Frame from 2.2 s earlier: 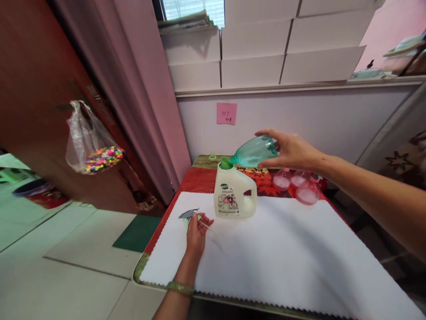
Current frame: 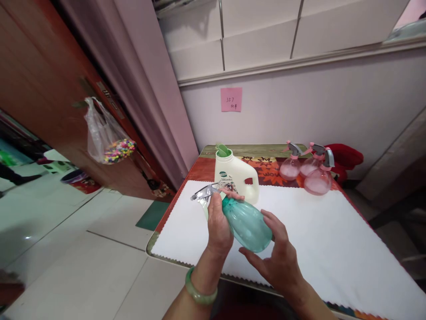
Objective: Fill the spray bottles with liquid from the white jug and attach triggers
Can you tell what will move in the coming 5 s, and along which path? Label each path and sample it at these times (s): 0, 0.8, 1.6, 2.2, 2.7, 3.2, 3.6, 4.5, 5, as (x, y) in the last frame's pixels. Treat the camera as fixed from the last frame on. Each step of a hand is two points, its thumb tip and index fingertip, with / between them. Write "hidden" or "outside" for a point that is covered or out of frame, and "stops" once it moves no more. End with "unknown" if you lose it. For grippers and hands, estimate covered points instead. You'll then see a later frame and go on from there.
green translucent spray bottle: (248, 225) (239, 238) (190, 195) hidden hidden (208, 168) stops
gray and pale green spray trigger: (206, 193) (205, 194) (181, 169) hidden hidden hidden hidden hidden hidden
pink translucent spray bottle: (317, 181) (317, 181) (317, 181) (317, 181) (321, 178) (267, 211) (247, 236) (249, 235) (266, 223)
gray and pink spray trigger: (329, 158) (329, 158) (329, 158) (329, 158) (338, 158) (249, 184) (217, 182) (221, 183) (158, 167)
left hand: (216, 191)/(228, 194) (213, 197)/(227, 203) (196, 193)/(188, 190) unknown
right hand: (245, 250)/(269, 213) (247, 255)/(246, 230) (261, 222)/(254, 224) (315, 186)/(334, 186) (306, 177)/(335, 176) (259, 218)/(275, 195) (276, 219)/(238, 228) (267, 229)/(243, 228) (262, 237)/(278, 213)

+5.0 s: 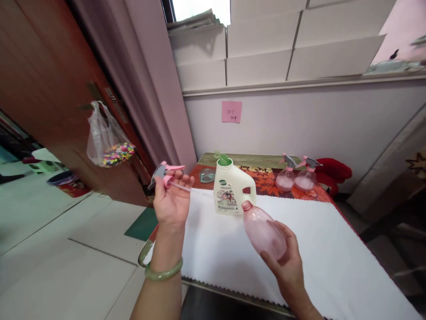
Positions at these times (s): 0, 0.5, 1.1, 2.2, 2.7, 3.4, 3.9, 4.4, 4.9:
pink translucent spray bottle: (264, 232) (260, 169) (251, 160) (244, 151) (241, 148) (227, 142) (228, 141) (229, 142) (245, 150)
gray and pink spray trigger: (163, 172) (190, 213) (190, 211) (193, 207) stops
left hand: (158, 176)/(174, 174) (191, 214)/(194, 209) (191, 213)/(196, 209) stops
right hand: (261, 245)/(276, 222) (257, 181)/(269, 159) (251, 167)/(255, 147) (249, 160)/(243, 136) (247, 156)/(237, 135) (237, 146)/(213, 135) (238, 146)/(213, 135) (238, 147)/(214, 136) (251, 161)/(242, 136)

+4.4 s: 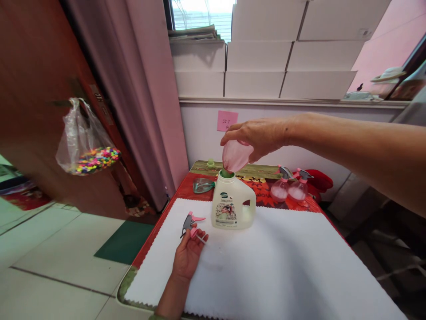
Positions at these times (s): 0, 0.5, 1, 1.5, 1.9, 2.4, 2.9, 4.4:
pink translucent spray bottle: (236, 154) (252, 163) (271, 249) (264, 254) (260, 255) (261, 261) (265, 266) (262, 276)
gray and pink spray trigger: (189, 222) (190, 223) (182, 212) (214, 210) (220, 213) (223, 220) stops
left hand: (189, 229)/(194, 225) (189, 230)/(195, 226) (179, 214)/(187, 211) (211, 213)/(222, 215) (216, 217)/(226, 214) (222, 224)/(235, 225) (227, 226)/(236, 226) (230, 231)/(240, 229)
right hand: (247, 160)/(221, 147) (260, 175)/(250, 149) (280, 261)/(278, 231) (270, 276)/(273, 237) (263, 279)/(272, 240) (259, 282)/(273, 243) (256, 283)/(278, 252) (273, 254)/(242, 279)

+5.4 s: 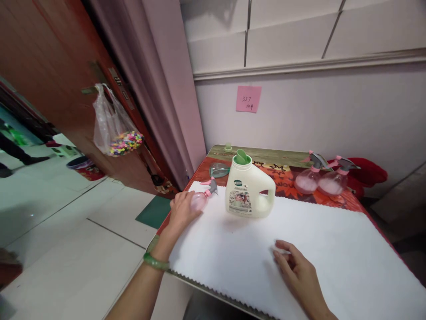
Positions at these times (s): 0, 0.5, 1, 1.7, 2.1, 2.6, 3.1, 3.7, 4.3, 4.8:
pink translucent spray bottle: (198, 202) (212, 183) (212, 177) stops
pink translucent spray bottle: (306, 182) (306, 182) (306, 182) (306, 178) (293, 207) (283, 233) (275, 217) (269, 217) (295, 177) (279, 162)
gray and pink spray trigger: (315, 161) (315, 161) (315, 161) (320, 159) (295, 176) (266, 157) (247, 157) (228, 150) (191, 189) (205, 207)
left hand: (199, 211)/(197, 194) (211, 187)/(219, 176) (216, 180)/(215, 166) unknown
right hand: (275, 253)/(276, 245) (269, 250)/(270, 245) (315, 187)/(325, 185) (301, 175)/(314, 173) (288, 208)/(294, 196) (306, 212)/(252, 242) (272, 247)/(291, 199) (272, 239)/(288, 205) (294, 190)/(309, 164) (281, 170)/(287, 146)

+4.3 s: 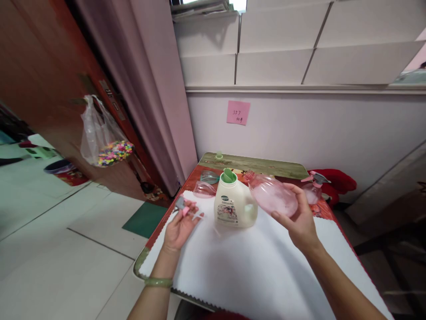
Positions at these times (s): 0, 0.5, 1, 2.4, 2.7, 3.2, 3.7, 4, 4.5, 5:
pink translucent spray bottle: (274, 196) (261, 182) (260, 178) (254, 167) (249, 159) (243, 157) (245, 157) (246, 156) (250, 159) (273, 219)
gray and pink spray trigger: (181, 205) (194, 221) (194, 222) (193, 222) (193, 221) (193, 221) (193, 221) (193, 221) (193, 221) (171, 207)
left hand: (182, 207)/(185, 200) (195, 225)/(197, 217) (200, 227)/(203, 221) (198, 226)/(201, 220) (197, 226)/(201, 220) (197, 226)/(201, 220) (197, 226)/(201, 220) (197, 225)/(200, 220) (195, 223)/(200, 219) (172, 206)/(178, 201)
right hand: (270, 211)/(283, 187) (260, 194)/(266, 170) (258, 191)/(261, 164) (256, 178)/(251, 148) (247, 168)/(241, 137) (240, 166)/(232, 139) (240, 168)/(234, 139) (242, 167)/(236, 138) (248, 168)/(243, 138) (283, 218)/(273, 205)

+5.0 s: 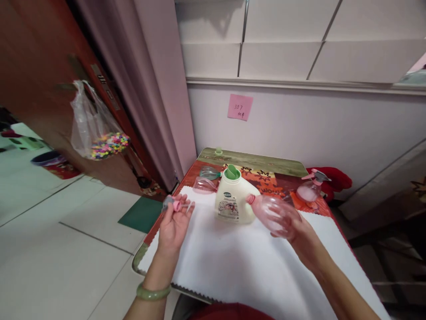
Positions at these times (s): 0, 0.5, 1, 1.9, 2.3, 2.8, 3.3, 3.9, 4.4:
pink translucent spray bottle: (275, 216) (277, 232) (257, 234) (260, 239) (256, 239) (255, 239) (254, 241) (242, 241) (247, 251)
gray and pink spray trigger: (171, 203) (176, 192) (215, 198) (219, 195) (214, 198) (216, 196) (215, 195) (204, 194) (213, 197)
left hand: (172, 202)/(178, 197) (175, 192)/(185, 186) (216, 198)/(228, 197) (222, 198)/(236, 198) (217, 200)/(229, 199) (219, 201)/(232, 201) (218, 204)/(232, 204) (211, 199)/(220, 200) (212, 205)/(227, 210)
right hand: (288, 215)/(277, 202) (279, 248)/(289, 216) (258, 258)/(273, 219) (249, 246)/(264, 244) (251, 245)/(256, 249) (248, 245)/(257, 248) (260, 245)/(250, 223) (232, 266)/(260, 225) (263, 232)/(223, 249)

